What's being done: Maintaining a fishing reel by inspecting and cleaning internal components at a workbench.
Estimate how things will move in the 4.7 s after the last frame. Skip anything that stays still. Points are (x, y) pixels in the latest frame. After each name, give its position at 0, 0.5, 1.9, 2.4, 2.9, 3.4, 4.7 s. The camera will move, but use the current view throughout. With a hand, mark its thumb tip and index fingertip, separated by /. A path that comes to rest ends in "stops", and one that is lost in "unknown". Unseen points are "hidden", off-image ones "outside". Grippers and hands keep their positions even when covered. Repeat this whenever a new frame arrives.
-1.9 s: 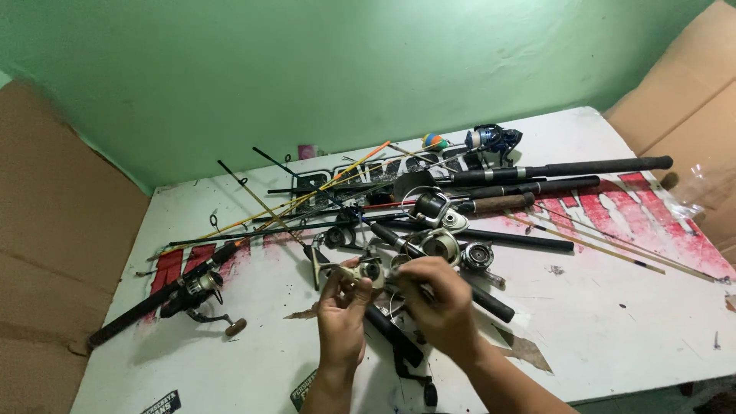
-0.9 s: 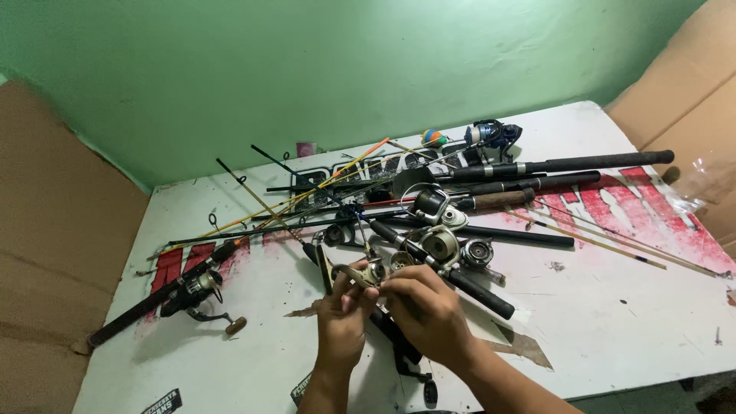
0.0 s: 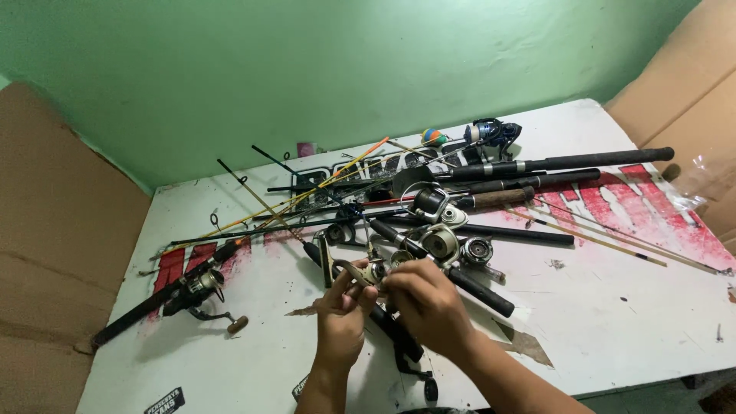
left hand: (376, 292)/(368, 264) (376, 295)/(369, 265) (382, 300)/(370, 267) (383, 300)/(375, 269) (383, 299)/(373, 262) (382, 297)/(377, 268) (387, 299)/(383, 279)

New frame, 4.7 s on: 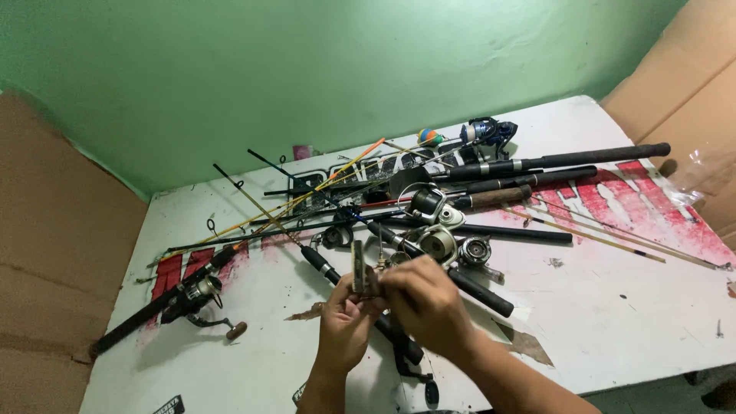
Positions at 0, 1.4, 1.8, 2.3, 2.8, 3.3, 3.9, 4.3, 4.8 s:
left hand: (384, 300)/(380, 281) (380, 303)/(373, 275) (386, 305)/(375, 277) (388, 307)/(375, 275) (389, 311)/(374, 278) (368, 294)/(362, 263) (367, 289)/(356, 260) (370, 293)/(354, 257) (372, 294)/(357, 259)

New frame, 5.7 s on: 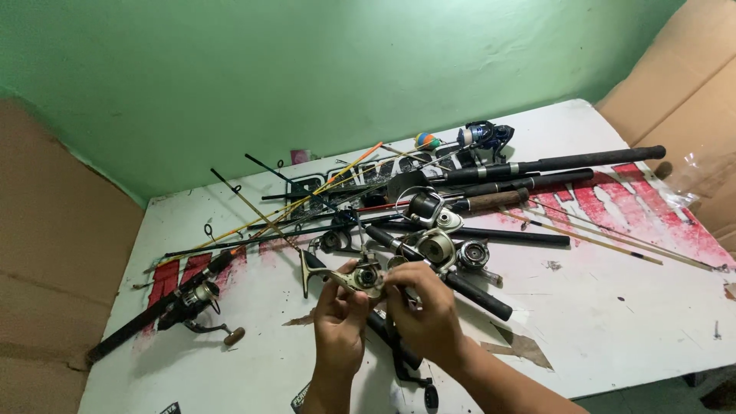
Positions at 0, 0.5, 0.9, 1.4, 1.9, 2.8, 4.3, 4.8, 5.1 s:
small dark cleaning tool: (403, 299) (405, 300) (400, 308) (391, 326) (404, 301) (403, 307) stops
left hand: (362, 294)/(354, 262) (360, 295)/(356, 261) (349, 291)/(357, 259) (349, 289)/(346, 262) (374, 298)/(359, 262) stops
right hand: (388, 290)/(387, 281) (388, 291)/(388, 280) (382, 307)/(380, 291) (388, 297)/(384, 270) (385, 298)/(385, 285) (383, 301)/(378, 291) stops

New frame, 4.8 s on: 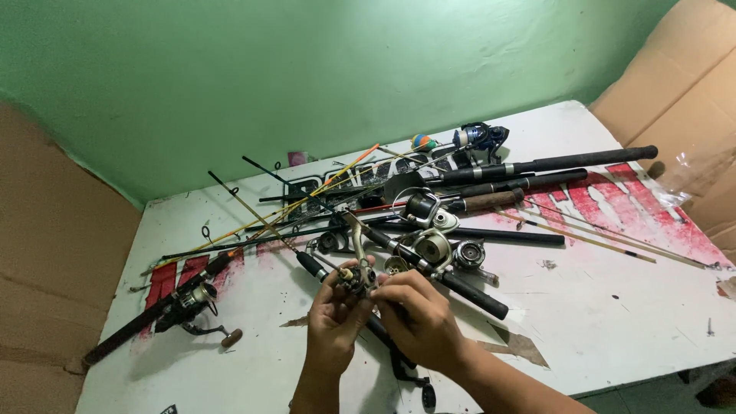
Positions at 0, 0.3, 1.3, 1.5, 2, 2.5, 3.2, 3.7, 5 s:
small dark cleaning tool: (399, 310) (401, 311) (400, 312) (400, 312) (408, 302) (407, 301) (402, 304) (402, 295) (387, 302)
left hand: (374, 304)/(358, 263) (374, 303)/(356, 262) (376, 305)/(358, 263) (375, 304)/(359, 262) (379, 312)/(366, 267) (375, 306)/(362, 268) (372, 304)/(371, 270) (372, 297)/(371, 264) (376, 290)/(373, 258)
right hand: (381, 305)/(376, 294) (380, 304)/(377, 295) (380, 306)/(376, 298) (379, 305)/(375, 295) (387, 294)/(386, 284) (386, 295)/(384, 284) (380, 299)/(380, 289) (382, 288)/(381, 276) (390, 276)/(388, 264)

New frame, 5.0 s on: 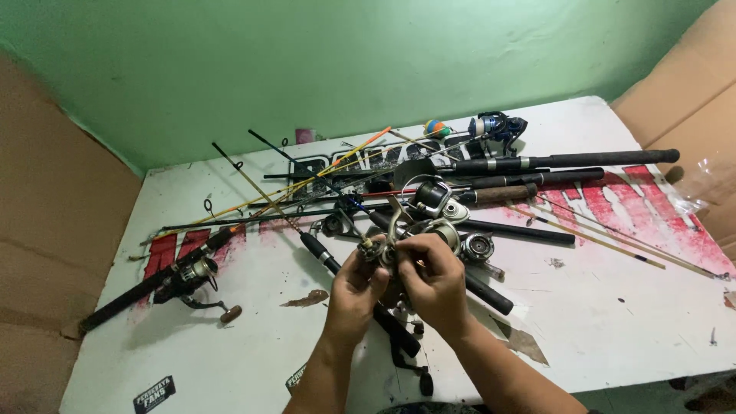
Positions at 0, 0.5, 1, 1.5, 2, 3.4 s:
small dark cleaning tool: (397, 285) (399, 283) (411, 275) (417, 275) stops
right hand: (401, 259)/(401, 248) (406, 268)/(402, 253) (403, 275)/(399, 260) (400, 275)/(399, 262) stops

